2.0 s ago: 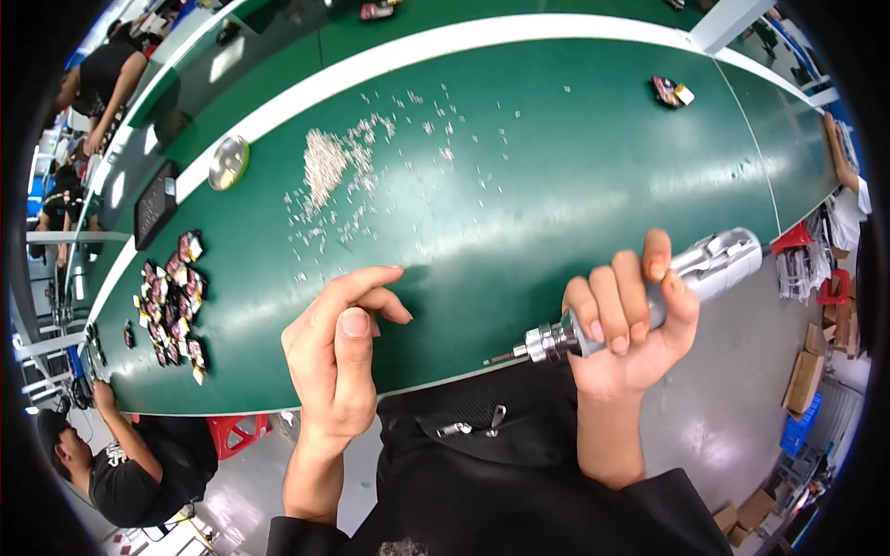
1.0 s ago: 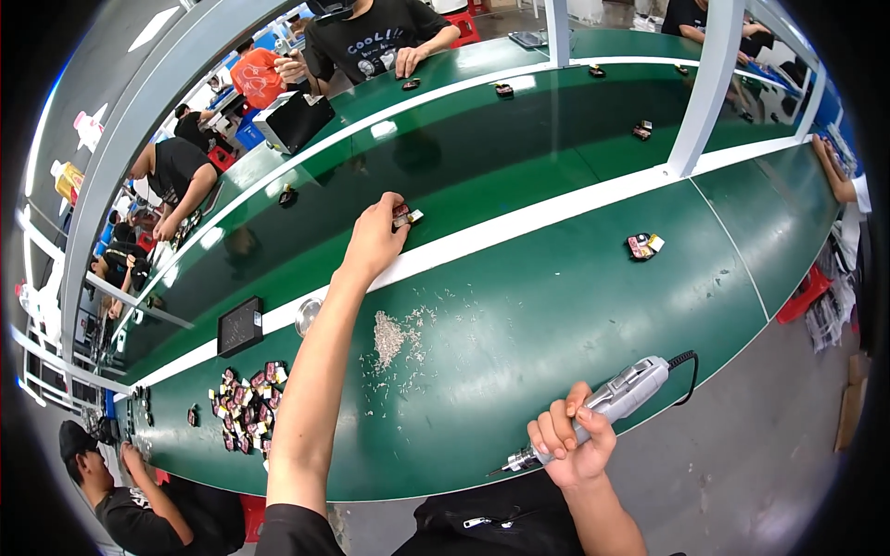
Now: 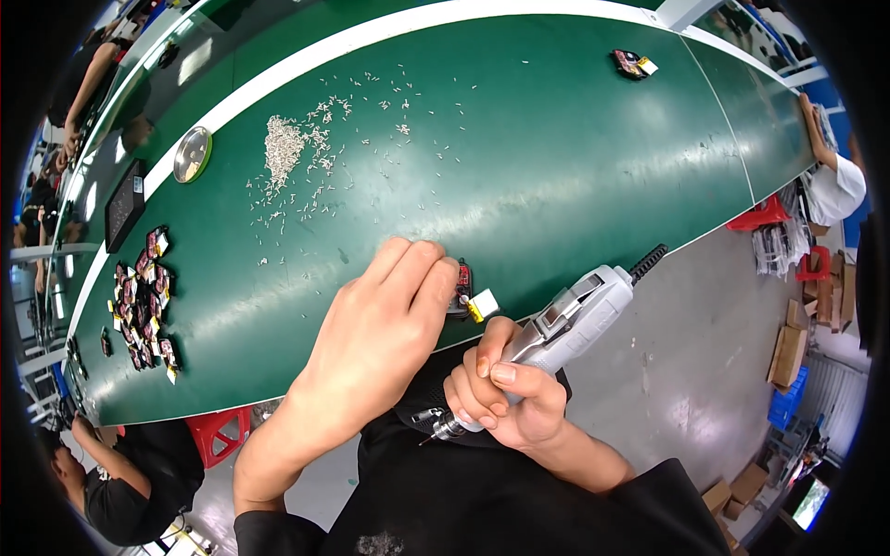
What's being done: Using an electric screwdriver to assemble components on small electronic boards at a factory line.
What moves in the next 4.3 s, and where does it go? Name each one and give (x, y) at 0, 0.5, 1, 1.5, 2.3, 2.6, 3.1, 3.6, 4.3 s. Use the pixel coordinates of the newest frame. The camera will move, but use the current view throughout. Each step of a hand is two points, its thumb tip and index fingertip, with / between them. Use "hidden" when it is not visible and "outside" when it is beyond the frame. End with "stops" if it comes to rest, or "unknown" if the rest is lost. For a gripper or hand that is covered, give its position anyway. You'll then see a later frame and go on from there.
silver electric screwdriver: (545, 341) (550, 329) (666, 288) (613, 237) (595, 237) (654, 251) (622, 235) (613, 242) (618, 245)
small black circuit module with battery: (466, 292) (481, 294) (478, 304) (479, 303) (478, 304) (444, 320) hidden hidden hidden
left hand: (434, 299)/(444, 272) (444, 342)/(456, 291) (436, 349)/(451, 295) (437, 349)/(452, 297) (450, 345)/(460, 298) (417, 349)/(418, 299) (135, 308)/(114, 291) (259, 272)/(256, 256) (261, 278)/(258, 280)
right hand: (502, 369)/(491, 368) (493, 348)/(486, 345) (702, 275)/(666, 274) (647, 205)/(602, 218) (533, 274)/(552, 260) (652, 280)/(642, 260) (628, 221)/(615, 225) (626, 219)/(617, 228) (635, 224)/(623, 229)

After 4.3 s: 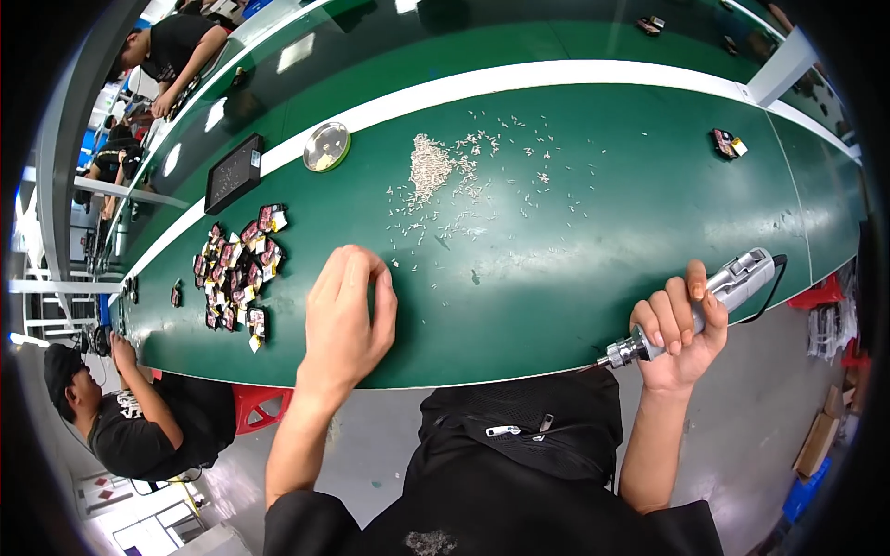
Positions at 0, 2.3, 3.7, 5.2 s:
silver electric screwdriver: (695, 309) (754, 383) (749, 348) (724, 337)
small black circuit module with battery: (726, 143) hidden (621, 332) hidden
left hand: (385, 279)/(383, 281) (717, 168)/(727, 153) (582, 349)/(595, 327) (565, 376)/(581, 364)
right hand: (711, 293)/(701, 295) (753, 374)/(749, 373) (746, 348)/(733, 345) (664, 386)/(667, 372)

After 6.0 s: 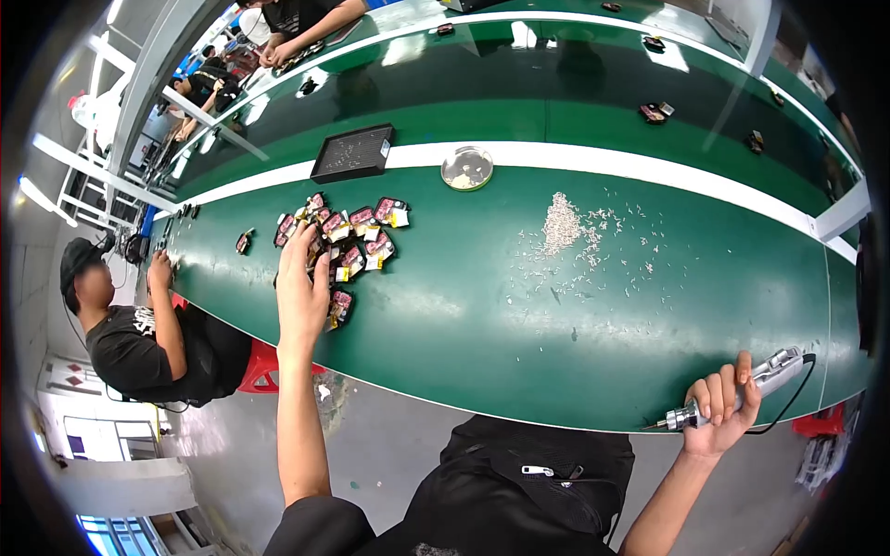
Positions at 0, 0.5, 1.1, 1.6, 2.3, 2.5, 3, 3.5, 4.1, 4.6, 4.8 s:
silver electric screwdriver: (740, 393) (731, 392) (731, 393) (730, 391) (725, 403) (730, 431) (722, 432) (720, 421) (720, 396) (726, 398) (727, 395)
small black circuit module with battery: (654, 113) (654, 113) (654, 113) (654, 113) (654, 113) (654, 113) (654, 113) (654, 113) (654, 113) (546, 103) (605, 169)
left hand: (320, 257)/(311, 227) (489, 306)/(502, 286) (493, 282)/(495, 279) (489, 270)/(487, 271) (549, 352)/(542, 368) (595, 414)/(594, 435) (603, 423)/(598, 444) (616, 420)/(610, 425) (540, 122)/(525, 103) (538, 105)/(542, 84) (573, 184)/(610, 157)
right hand: (752, 374)/(745, 378) (749, 376)/(741, 379) (749, 378)/(742, 380) (749, 376)/(742, 380) (756, 381)/(749, 382) (781, 413)/(773, 410) (770, 420)/(761, 417) (764, 410)/(755, 403) (731, 383)/(723, 383) (718, 385)/(713, 385) (718, 392)/(716, 390)

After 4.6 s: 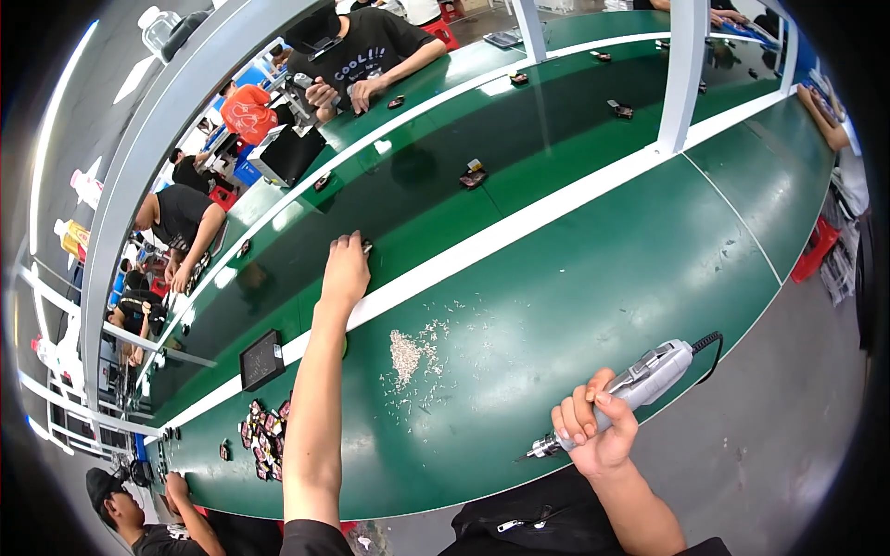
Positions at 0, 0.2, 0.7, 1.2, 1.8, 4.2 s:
silver electric screwdriver: (620, 396) (618, 395) (606, 450) (586, 462) (622, 444) (607, 396)
small black circuit module with battery: (367, 247) (435, 295) (523, 434) (536, 448) (538, 452) hidden
left hand: (365, 251)/(360, 230) (402, 313)/(415, 274) (508, 449)/(521, 422) (517, 459)/(524, 437) (514, 468)/(524, 442) (367, 419)/(359, 402)
right hand: (603, 392)/(597, 396) (606, 398)/(601, 399) (596, 454)/(587, 460) (554, 466)/(549, 467) (624, 438)/(605, 444) (611, 379)/(605, 387)

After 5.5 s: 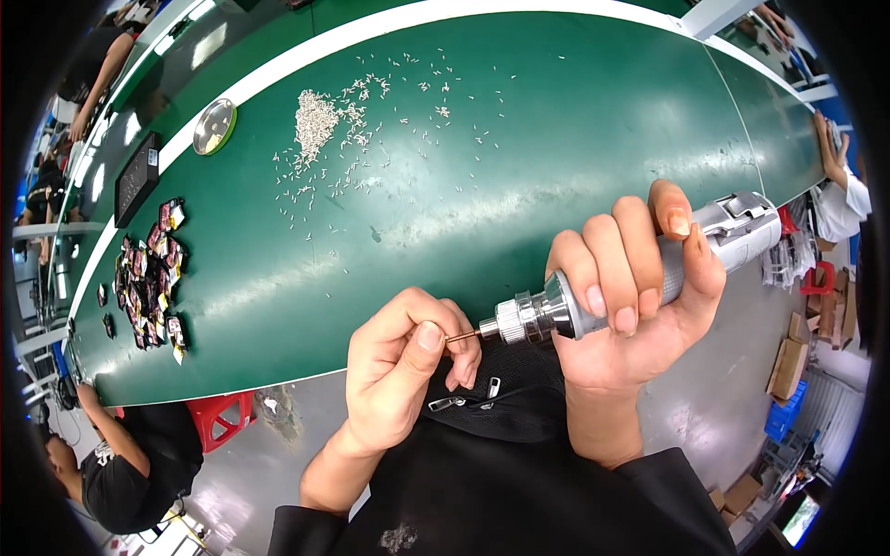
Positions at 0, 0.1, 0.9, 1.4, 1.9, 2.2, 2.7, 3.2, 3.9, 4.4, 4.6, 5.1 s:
silver electric screwdriver: (647, 274) (647, 276) (648, 247) (632, 236) (630, 228) (632, 231) (633, 232) (640, 283) (593, 317) (577, 332) (577, 321) (684, 260)
small black circuit module with battery: (274, 7) (274, 7) (274, 7) (274, 7) (271, 16) (286, 24) (327, 16) (482, 276) (490, 272) (512, 291) stops
left hand: (427, 322)/(452, 346) (431, 321)/(456, 345) (399, 258)/(416, 246) (276, 23)/(256, 18) (257, 39)/(269, 18) (277, 52)/(289, 22) (322, 41)/(332, 7) (440, 312)/(488, 256) (454, 280)/(474, 254) (469, 316)/(484, 282) (465, 319)/(481, 279) (453, 324)/(480, 280)
right hand: (704, 232)/(684, 234) (709, 233)/(690, 235) (674, 213)/(660, 216) (622, 221)/(609, 227) (611, 218)/(600, 221) (614, 218)/(603, 221) (622, 213)/(610, 219) (640, 282)/(631, 288) (575, 338)/(562, 342) (513, 353)/(507, 346) (526, 352)/(511, 351) (741, 241)/(694, 245)

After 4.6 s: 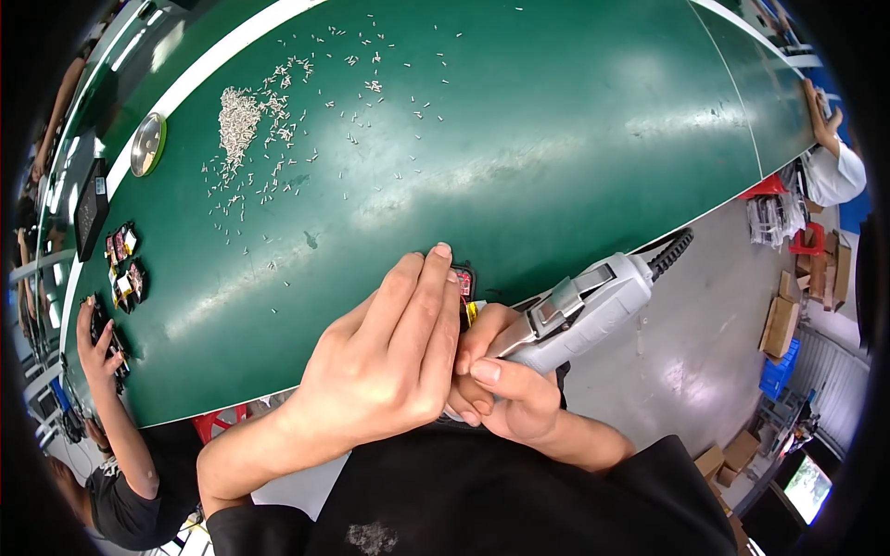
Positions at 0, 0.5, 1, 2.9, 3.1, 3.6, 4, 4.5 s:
silver electric screwdriver: (549, 324) (686, 276) (641, 243) (613, 233) (622, 235) (621, 229) (619, 375) (623, 367)
left hand: (421, 323)/(432, 279) (410, 328)/(433, 278) (417, 336)/(436, 279) (214, 225)/(206, 204) (215, 220)/(209, 211) (244, 308)/(251, 321) (365, 399)/(399, 407) (380, 397)/(413, 412)
right hand: (488, 363)/(473, 361) (768, 258)/(701, 256) (702, 209)/(636, 227) (634, 235)/(617, 239) (626, 238)/(614, 245) (631, 222)/(610, 240) (761, 343)/(722, 344) (741, 356)/(703, 345)

